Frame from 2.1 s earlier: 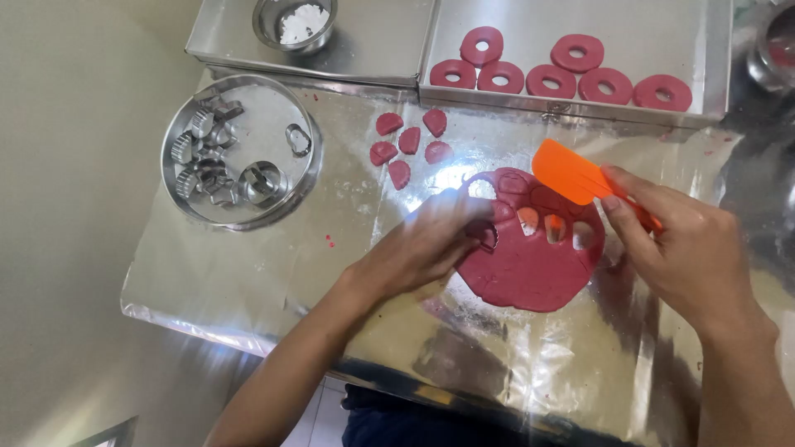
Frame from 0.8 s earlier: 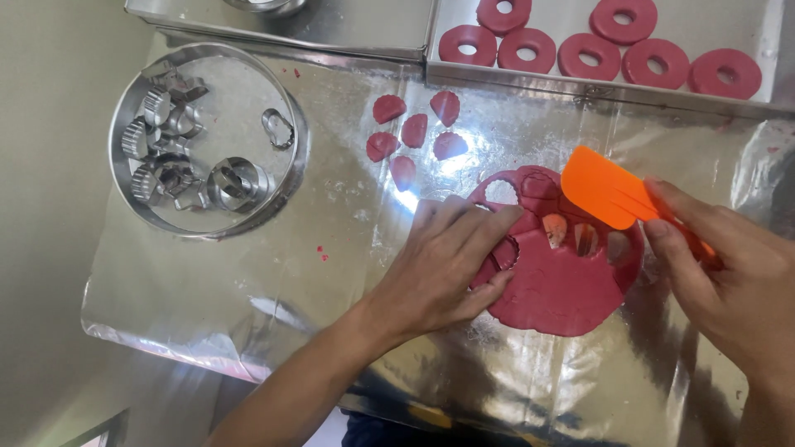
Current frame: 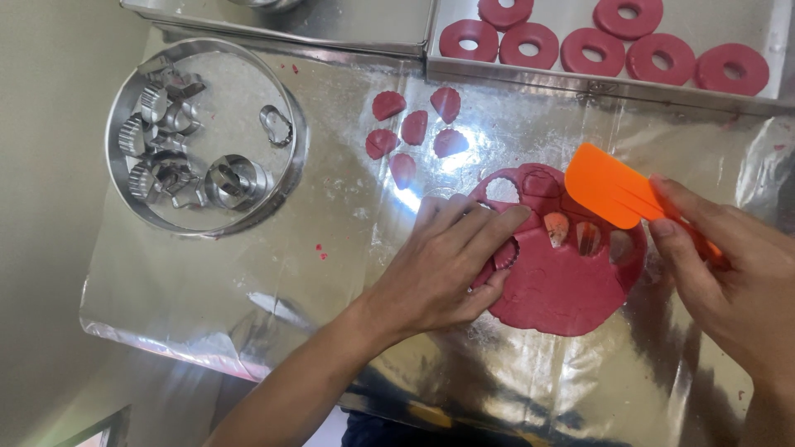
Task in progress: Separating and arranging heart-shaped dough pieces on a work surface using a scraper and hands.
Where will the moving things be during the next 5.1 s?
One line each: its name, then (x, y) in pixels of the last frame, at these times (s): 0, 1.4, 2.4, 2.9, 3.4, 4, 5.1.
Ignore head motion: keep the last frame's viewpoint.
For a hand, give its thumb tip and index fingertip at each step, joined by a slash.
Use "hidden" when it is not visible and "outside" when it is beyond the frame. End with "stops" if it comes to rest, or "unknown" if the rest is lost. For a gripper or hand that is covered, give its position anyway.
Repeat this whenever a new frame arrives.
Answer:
orange spatula: (629, 200) (552, 255) (567, 251) (562, 244) (656, 182) (654, 183) (649, 187)
left hand: (504, 268)/(523, 219) (515, 207)/(532, 180) (568, 180)/(612, 132) (541, 165)/(582, 134) (496, 271)/(497, 274) (465, 243)/(490, 257) (514, 256)/(514, 252)
right hand: (663, 221)/(665, 178) (587, 285)/(558, 233) (583, 278)/(558, 251) (604, 274)/(573, 239) (690, 220)/(679, 196) (692, 221)/(683, 199) (684, 225)/(676, 199)

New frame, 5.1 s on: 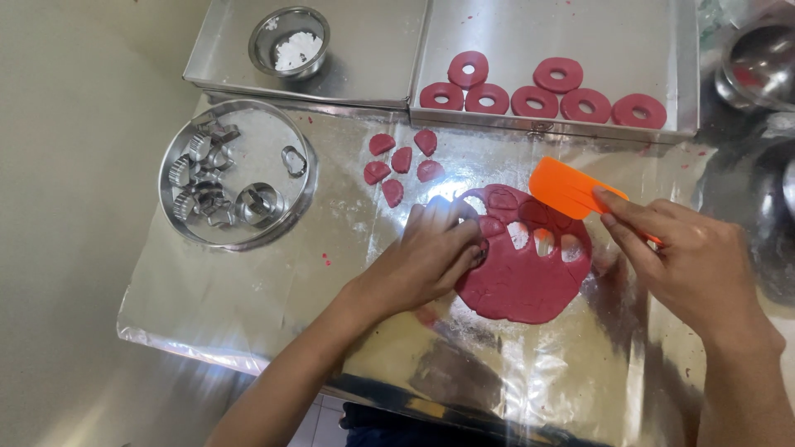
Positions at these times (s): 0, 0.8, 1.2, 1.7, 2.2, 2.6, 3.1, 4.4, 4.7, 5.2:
orange spatula: (584, 196) (605, 191) (550, 208) (599, 188) (610, 187) (602, 194) (616, 192) stops
fluted half-round metal cutter: (477, 252) (480, 226) (496, 229) (530, 224) (539, 230) (541, 233) (553, 235) (552, 250) (553, 255) (552, 247)
half-round red dough piece: hidden hidden (494, 239) (525, 238) (534, 240) (537, 246) (549, 248) (545, 264) (547, 272) (544, 261)
left hand: (477, 246)/(479, 245) (484, 223)/(475, 231) (490, 207)/(493, 223) (518, 225)/(522, 221) (527, 231)/(531, 222) (528, 237)/(536, 229) (532, 239)/(539, 223) (534, 244)/(536, 212) (536, 255)/(540, 219) (552, 296)/(539, 216)
right hand: (613, 224)/(605, 204) (574, 229)/(603, 165) (511, 248)/(536, 178) (547, 240)/(570, 169) (557, 235)/(567, 185) (557, 238)/(554, 193) (571, 232)/(558, 195) (564, 255)/(570, 199) (567, 260)/(565, 206) (569, 249)/(566, 206)

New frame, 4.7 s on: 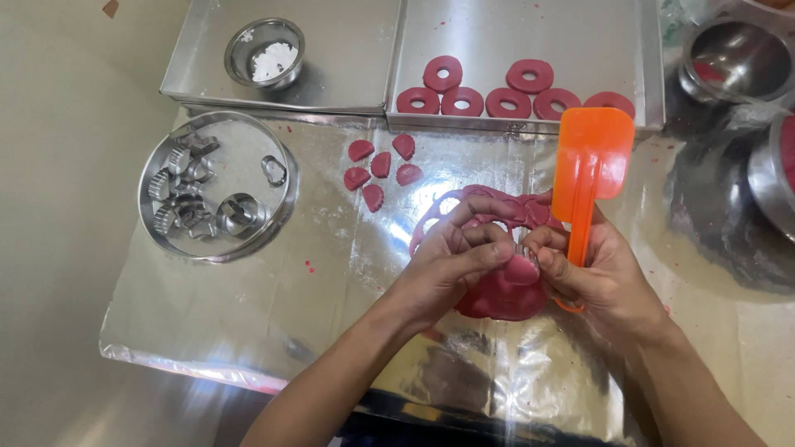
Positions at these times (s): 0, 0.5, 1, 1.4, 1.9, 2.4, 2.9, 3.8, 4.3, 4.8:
orange spatula: (586, 194) (586, 191) (599, 194) (631, 178) (636, 178) (571, 202) (599, 199) (581, 198) (577, 198) (535, 235)
fluted half-round metal cutter: (524, 252) (526, 245) (517, 237) (542, 216) (547, 213) (508, 239) (489, 252) (478, 241) stops
half-round red dough piece: (520, 269) (518, 259) (499, 241) (446, 190) (442, 172) (438, 157) stops
left hand: (507, 252)/(510, 217) (523, 293)/(510, 214) (516, 262)/(498, 223) (463, 201)/(460, 171) (439, 154)/(447, 142) (508, 279)/(516, 205) (495, 273)/(508, 227) (472, 259)/(490, 214) (476, 257)/(495, 216) (428, 176)/(444, 157)
right hand: (538, 256)/(536, 204) (540, 246)/(537, 204) (536, 240)/(556, 194) (564, 216)/(588, 181) (568, 214)/(595, 177) (517, 242)/(561, 202) (548, 219)/(566, 193) (542, 220)/(558, 199) (551, 219)/(556, 200) (566, 236)/(568, 220)

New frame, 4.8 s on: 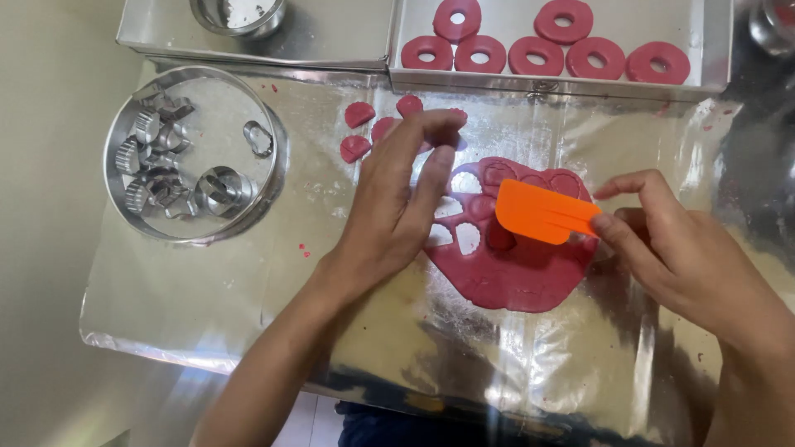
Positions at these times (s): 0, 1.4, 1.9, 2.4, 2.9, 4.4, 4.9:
orange spatula: (562, 215) (534, 253) (637, 158) (627, 157) (622, 159) (647, 166) (605, 176)
fluted half-round metal cutter: (499, 236) hidden hidden hidden hidden (562, 214) (575, 233)
half-round red dough piece: hidden hidden hidden hidden hidden (548, 228) (556, 244)
left hand: (445, 151)/(464, 126) (622, 202)/(630, 127) (500, 251)/(504, 249) (486, 238)/(494, 237) (485, 231)/(493, 239) (545, 209)/(546, 207) (550, 217)/(567, 223)
right hand: (601, 219)/(601, 198) (582, 241)/(594, 227) (670, 173)/(686, 185) (660, 173)/(675, 173) (658, 175)/(668, 168) (582, 213)/(552, 203) (575, 229)/(570, 242)

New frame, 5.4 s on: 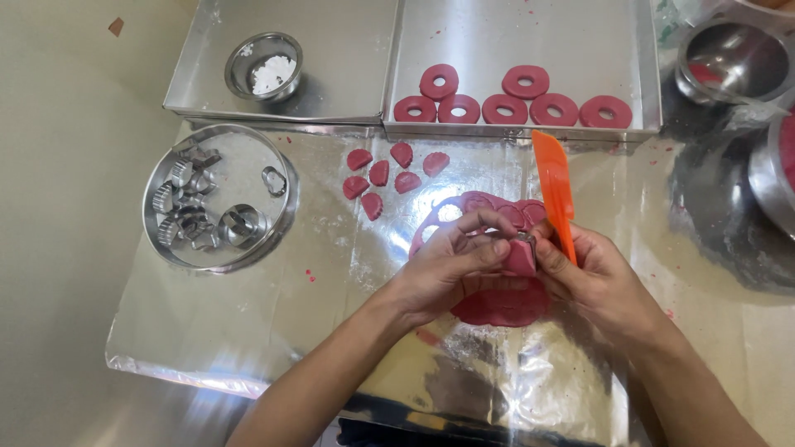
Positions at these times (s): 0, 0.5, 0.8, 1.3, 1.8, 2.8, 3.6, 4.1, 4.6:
orange spatula: (558, 199) (533, 218) (564, 203) (617, 178) (543, 208) (587, 184) (592, 185) (565, 229) hidden
fluted half-round metal cutter: (525, 242) (517, 244) (529, 229) (571, 206) (537, 258) (513, 270) (509, 272) (510, 269) hidden
half-round red dough piece: (519, 257) (509, 260) (491, 238) (478, 196) (468, 163) stops
left hand: (507, 251)/(508, 231) (517, 239)/(512, 220) (487, 231)/(495, 220) (474, 153)/(475, 153) (493, 232)/(515, 218) (508, 289)/(523, 241) (510, 292)/(521, 233) (519, 299)/(512, 238) (623, 249)/(611, 189)
right hand: (537, 245)/(533, 256) (517, 238)/(509, 238) (541, 228)/(538, 233) (584, 203)/(585, 213) (540, 245)/(529, 246) (579, 221)/(566, 224) (585, 221)/(573, 222) (577, 261)/(579, 275) (586, 268)/(613, 284)

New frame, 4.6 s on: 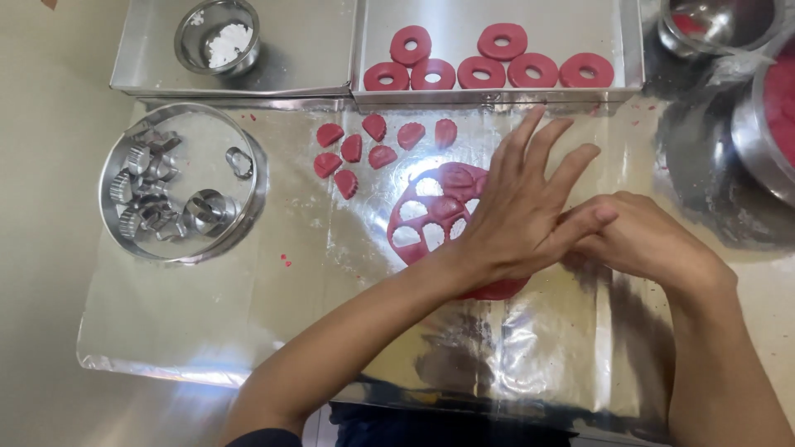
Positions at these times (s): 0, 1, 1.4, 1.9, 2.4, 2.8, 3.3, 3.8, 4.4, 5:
orange spatula: hidden hidden (581, 181) (581, 162) (582, 162) (577, 164) (582, 152) (572, 154) (517, 74) (502, 69)
fluted half-round metal cutter: hidden hidden hidden hidden hidden (495, 241) (467, 198) (387, 128) (481, 126) (491, 133)
half-round red dough piece: hidden hidden hidden hidden hidden hidden (474, 196) (380, 122) (482, 129) (495, 153)
left hand: (606, 214)/(595, 152) (605, 219)/(602, 133) (515, 208)/(515, 210) (477, 249)/(483, 252) (480, 252)/(485, 246) (489, 244)/(480, 257) (452, 187)/(459, 178) (393, 141)/(391, 128) (490, 149)/(497, 87) (484, 132)/(512, 92)
right hand: (570, 237)/(597, 252) (583, 241)/(600, 255) (600, 175)/(629, 227) (605, 162)/(618, 215) (605, 162)/(646, 218) (603, 165)/(657, 214) (609, 152)/(606, 203) (577, 163)/(577, 205) (475, 124)/(477, 111) (481, 133)/(483, 130)

